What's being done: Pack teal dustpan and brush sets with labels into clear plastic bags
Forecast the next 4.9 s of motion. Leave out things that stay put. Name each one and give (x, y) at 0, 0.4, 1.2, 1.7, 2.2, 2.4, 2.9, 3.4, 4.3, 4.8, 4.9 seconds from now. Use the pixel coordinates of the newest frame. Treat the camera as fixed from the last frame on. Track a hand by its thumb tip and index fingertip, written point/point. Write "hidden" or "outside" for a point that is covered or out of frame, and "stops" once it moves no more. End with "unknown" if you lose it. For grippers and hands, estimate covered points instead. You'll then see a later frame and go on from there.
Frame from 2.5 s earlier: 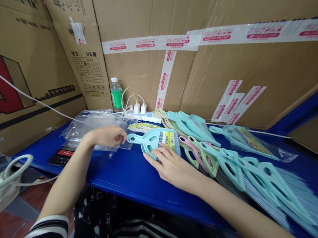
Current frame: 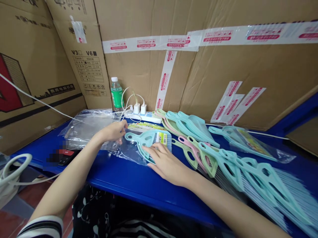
teal dustpan and brush set with label: (154, 143) (152, 143) (144, 143) (141, 144) (140, 143) (138, 142) (138, 141) (139, 144) (136, 149) stops
clear plastic bag: (132, 145) (132, 145) (135, 144) (138, 145) (137, 144) (137, 144) (138, 144) (140, 148) (138, 157) (140, 159) (141, 159)
left hand: (123, 133)/(128, 130) (120, 134)/(124, 131) (115, 132)/(122, 129) (115, 134)/(125, 133) (115, 133)/(125, 132) (114, 131)/(121, 130) (113, 130)/(122, 131) (118, 130)/(127, 132) (122, 129)/(131, 133) (124, 127)/(125, 127) (124, 128)/(126, 126)
right hand: (148, 163)/(140, 149) (149, 165)/(141, 150) (149, 169)/(140, 153) (162, 150)/(158, 147) (159, 153)/(155, 149) (159, 153)/(155, 149) (161, 151)/(157, 143) (164, 147)/(158, 149) (161, 163)/(159, 170) (162, 155)/(162, 153) (167, 153)/(163, 149)

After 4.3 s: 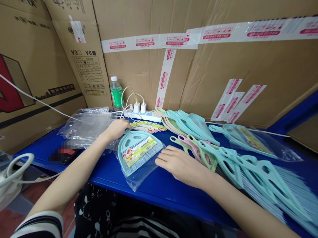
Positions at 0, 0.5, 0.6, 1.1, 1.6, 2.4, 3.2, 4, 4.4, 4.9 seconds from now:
teal dustpan and brush set with label: (137, 148) (137, 149) (138, 149) (140, 149) (141, 148) (143, 149) (145, 148) (148, 150) stops
clear plastic bag: (139, 155) (140, 158) (141, 158) (142, 157) (142, 156) (145, 157) (145, 155) (149, 158) stops
left hand: (122, 128)/(131, 132) (124, 127)/(126, 126) (124, 127)/(126, 125) (125, 127)/(130, 128) (133, 127)/(139, 127) (137, 132)/(139, 135) (139, 133)/(144, 135) (144, 138)/(146, 141) (154, 173)/(153, 178) (155, 175)/(155, 176)
right hand: (161, 162)/(159, 168) (162, 153)/(162, 152) (167, 151)/(163, 148) (170, 157)/(159, 146) (170, 164)/(156, 146) (173, 173)/(157, 148) (175, 176)/(157, 149) (168, 178)/(158, 148) (172, 170)/(165, 164) (175, 166)/(174, 169)

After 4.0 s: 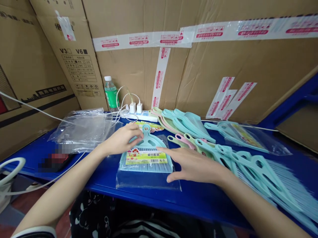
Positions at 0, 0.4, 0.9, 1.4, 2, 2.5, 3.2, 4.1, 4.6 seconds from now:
left hand: (141, 140)/(143, 142) (153, 176)/(152, 181) (154, 178)/(154, 179) (152, 170)/(155, 168) (153, 173)/(147, 173) (153, 174)/(149, 174) (158, 172)/(153, 164) (133, 135)/(126, 139) (148, 174)/(147, 171)
right hand: (167, 179)/(155, 149) (171, 171)/(163, 165) (174, 167)/(172, 169) (164, 168)/(167, 165) (166, 166)/(166, 164) (167, 163)/(166, 165) (168, 162)/(166, 166) (168, 146)/(164, 146) (167, 146)/(162, 139)

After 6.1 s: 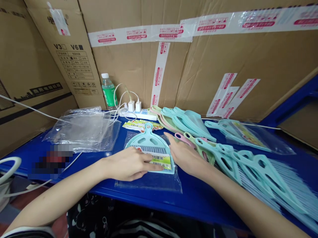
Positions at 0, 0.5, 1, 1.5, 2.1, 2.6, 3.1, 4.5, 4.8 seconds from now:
left hand: (144, 171)/(162, 169) (145, 164)/(159, 165) (149, 164)/(159, 166) (153, 168)/(166, 169) (152, 167)/(165, 167) (146, 162)/(162, 164) (146, 163)/(158, 163) (151, 166)/(157, 159) (147, 156)/(146, 152)

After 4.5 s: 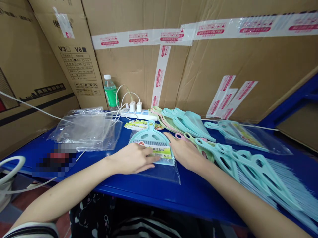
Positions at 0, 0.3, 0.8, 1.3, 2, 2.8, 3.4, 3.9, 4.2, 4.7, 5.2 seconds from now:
left hand: (153, 165)/(158, 158) (148, 155)/(148, 152) (139, 158)/(142, 163) (139, 158)/(140, 162) (125, 158)/(133, 162) (124, 158)/(128, 163) (120, 161)/(125, 166) (122, 161)/(125, 166) (122, 161)/(125, 168) (129, 160)/(129, 167) (126, 162)/(133, 165)
right hand: (175, 145)/(164, 135) (172, 143)/(163, 132) (160, 160)/(160, 164) (161, 162)/(157, 163) (174, 162)/(162, 163) (174, 162)/(171, 167) (174, 162)/(169, 169) (173, 161)/(169, 164) (166, 160)/(166, 161) (162, 158)/(164, 162) (164, 162)/(167, 159)

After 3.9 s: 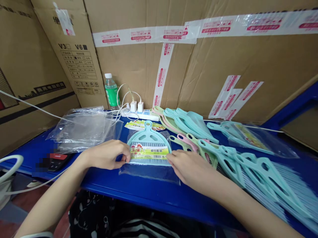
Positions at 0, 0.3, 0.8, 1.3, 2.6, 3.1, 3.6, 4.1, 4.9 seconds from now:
clear plastic bag: (149, 155) (148, 155) (149, 155) (149, 154) (149, 154) (150, 154) (149, 150) (149, 148) (146, 145)
left hand: (122, 162)/(126, 167) (123, 162)/(125, 169) (129, 161)/(130, 168) (127, 163)/(134, 166) (123, 177)/(127, 176) (124, 172)/(131, 169) (131, 169)/(133, 167) (136, 158)/(136, 164) (133, 152)/(128, 155)
right hand: (176, 163)/(171, 166) (168, 162)/(168, 163) (164, 159)/(166, 163) (166, 164)/(169, 161) (181, 166)/(169, 172) (178, 174)/(171, 173) (164, 169)/(169, 171) (164, 164)/(167, 169) (162, 149)/(168, 153)

